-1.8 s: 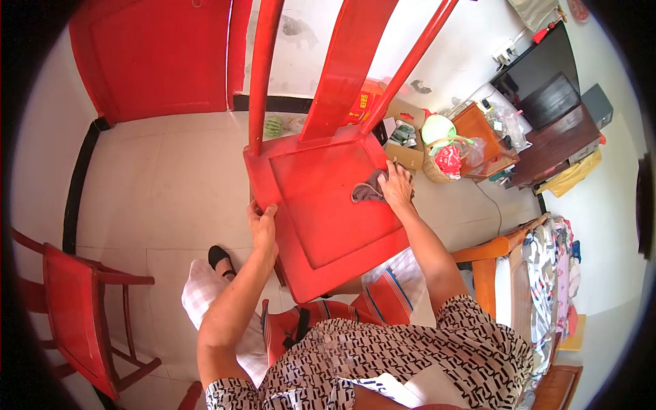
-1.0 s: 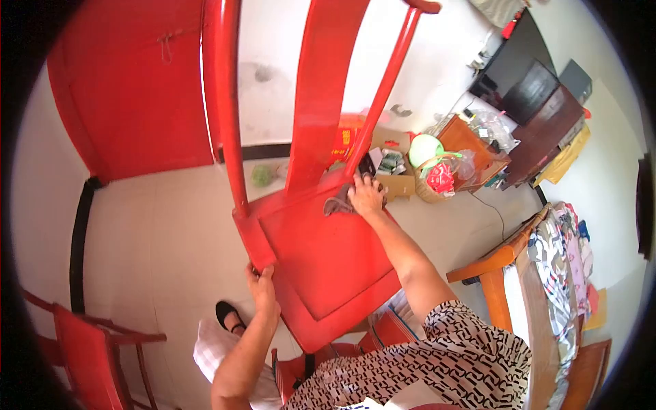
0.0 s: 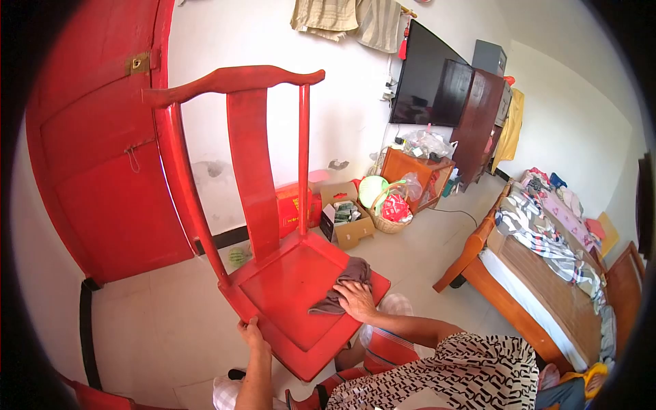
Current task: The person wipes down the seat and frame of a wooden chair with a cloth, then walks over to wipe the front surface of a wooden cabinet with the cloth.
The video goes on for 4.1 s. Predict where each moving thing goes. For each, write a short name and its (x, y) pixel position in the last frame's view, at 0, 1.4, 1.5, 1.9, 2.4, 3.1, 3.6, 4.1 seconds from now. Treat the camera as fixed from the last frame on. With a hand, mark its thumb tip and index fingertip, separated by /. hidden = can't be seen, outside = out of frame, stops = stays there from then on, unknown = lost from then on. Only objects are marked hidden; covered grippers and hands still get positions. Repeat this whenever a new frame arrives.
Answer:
dark brown cloth: (343, 287) (316, 306) (315, 305) (305, 298) (300, 289) (294, 295) stops
left hand: (255, 317)/(245, 316) (255, 317)/(238, 313) (256, 317)/(237, 312) (277, 319)/(259, 302) (305, 321)/(299, 310) (453, 349)/(468, 333) (453, 348)/(465, 329) (460, 352)/(474, 333)
right hand: (340, 301)/(336, 286) (313, 324)/(303, 310) (310, 323)/(299, 308) (296, 319)/(285, 302) (288, 316)/(280, 298) stops

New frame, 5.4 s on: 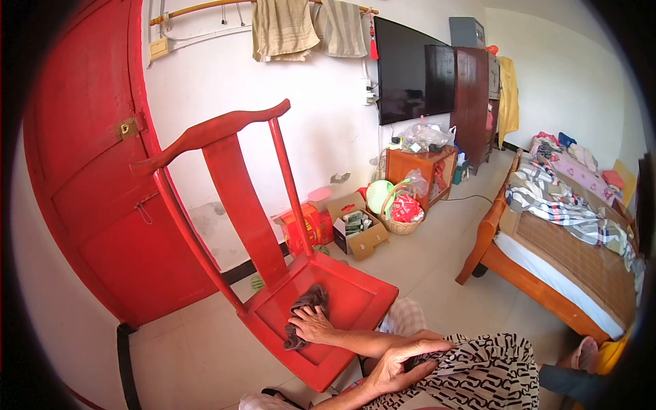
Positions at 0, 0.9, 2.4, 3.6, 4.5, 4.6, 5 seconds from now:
left hand: (434, 362)/(450, 342) (430, 367)/(444, 347) (414, 345)/(424, 337) (412, 338)/(408, 336) (413, 328)/(401, 335) stops

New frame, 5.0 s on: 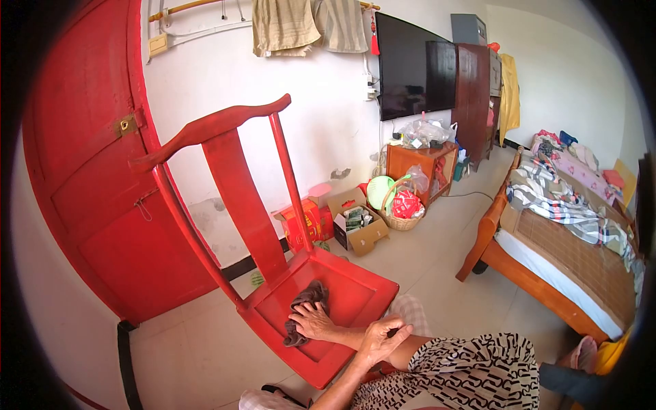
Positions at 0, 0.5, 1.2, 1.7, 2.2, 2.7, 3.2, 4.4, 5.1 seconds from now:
dark brown cloth: (306, 310) (305, 310) (306, 309) (306, 309) (307, 309) (308, 310) (305, 309) (290, 297) (311, 283)
left hand: (410, 327)/(397, 331) (408, 323)/(393, 333) (406, 324)/(393, 331) (395, 326)/(391, 330) (363, 346)/(358, 327) (275, 338)/(251, 327) (276, 336)/(267, 337) stops
right hand: (298, 324)/(293, 317) (295, 326)/(290, 317) (296, 326)/(291, 317) (296, 326)/(291, 317) (298, 328)/(293, 315) (298, 327)/(292, 315) (299, 326)/(291, 313) (284, 308)/(277, 295) (309, 291)/(305, 279)

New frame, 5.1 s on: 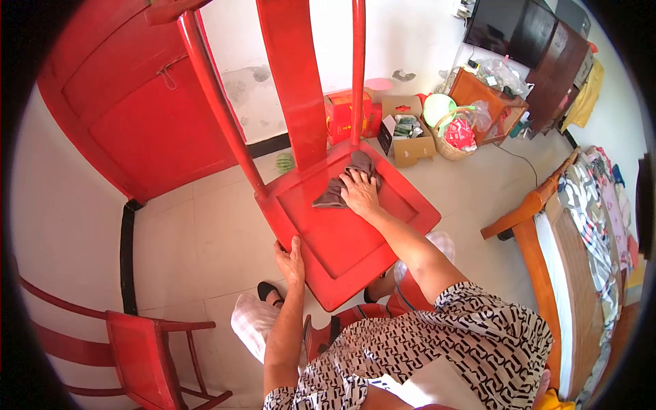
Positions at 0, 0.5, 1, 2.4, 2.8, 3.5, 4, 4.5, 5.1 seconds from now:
dark brown cloth: (348, 181) (354, 195) (353, 204) stops
right hand: (343, 190)/(343, 175) (348, 210)/(346, 194) (345, 220)/(344, 204) stops

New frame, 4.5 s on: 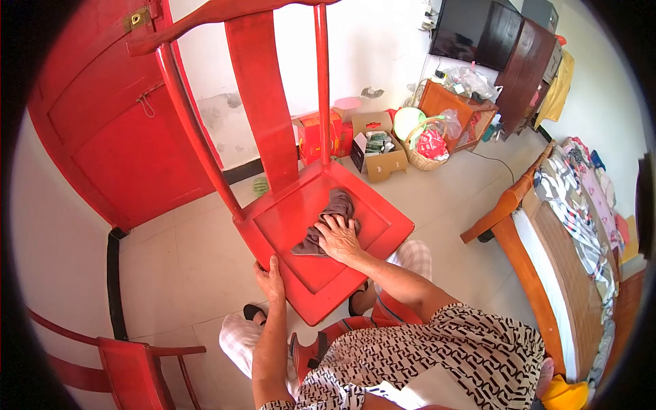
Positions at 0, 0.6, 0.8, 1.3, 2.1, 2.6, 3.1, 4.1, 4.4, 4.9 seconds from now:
dark brown cloth: (328, 222) (328, 222) (328, 223) (328, 222) (325, 218) (320, 216) (316, 214) (299, 234) (310, 261) (362, 241)
right hand: (322, 240)/(319, 224) (321, 240)/(318, 223) (321, 240)/(318, 223) (322, 240)/(319, 224) (316, 233)/(314, 216) (312, 228)/(310, 212) (308, 227)/(305, 211) (291, 258)/(285, 243) (311, 290)/(301, 275) (371, 254)/(364, 238)

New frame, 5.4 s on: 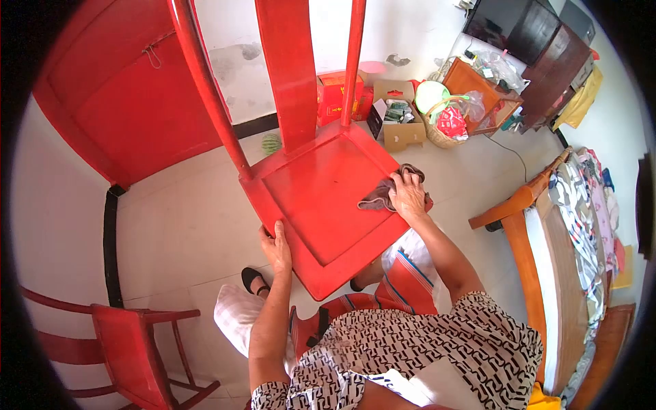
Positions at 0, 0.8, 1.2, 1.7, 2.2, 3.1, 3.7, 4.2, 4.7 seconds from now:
dark brown cloth: (394, 191) (343, 172) (334, 178) (335, 177) (335, 176) (334, 177) (334, 175) (308, 184) (318, 181)
right hand: (392, 191)/(394, 172) (327, 188)/(327, 172) (326, 195)/(327, 169) (326, 193)/(329, 165) (325, 193)/(325, 175) (325, 192)/(324, 175) (325, 191)/(324, 174) (290, 201)/(286, 184) (326, 188)/(321, 162)

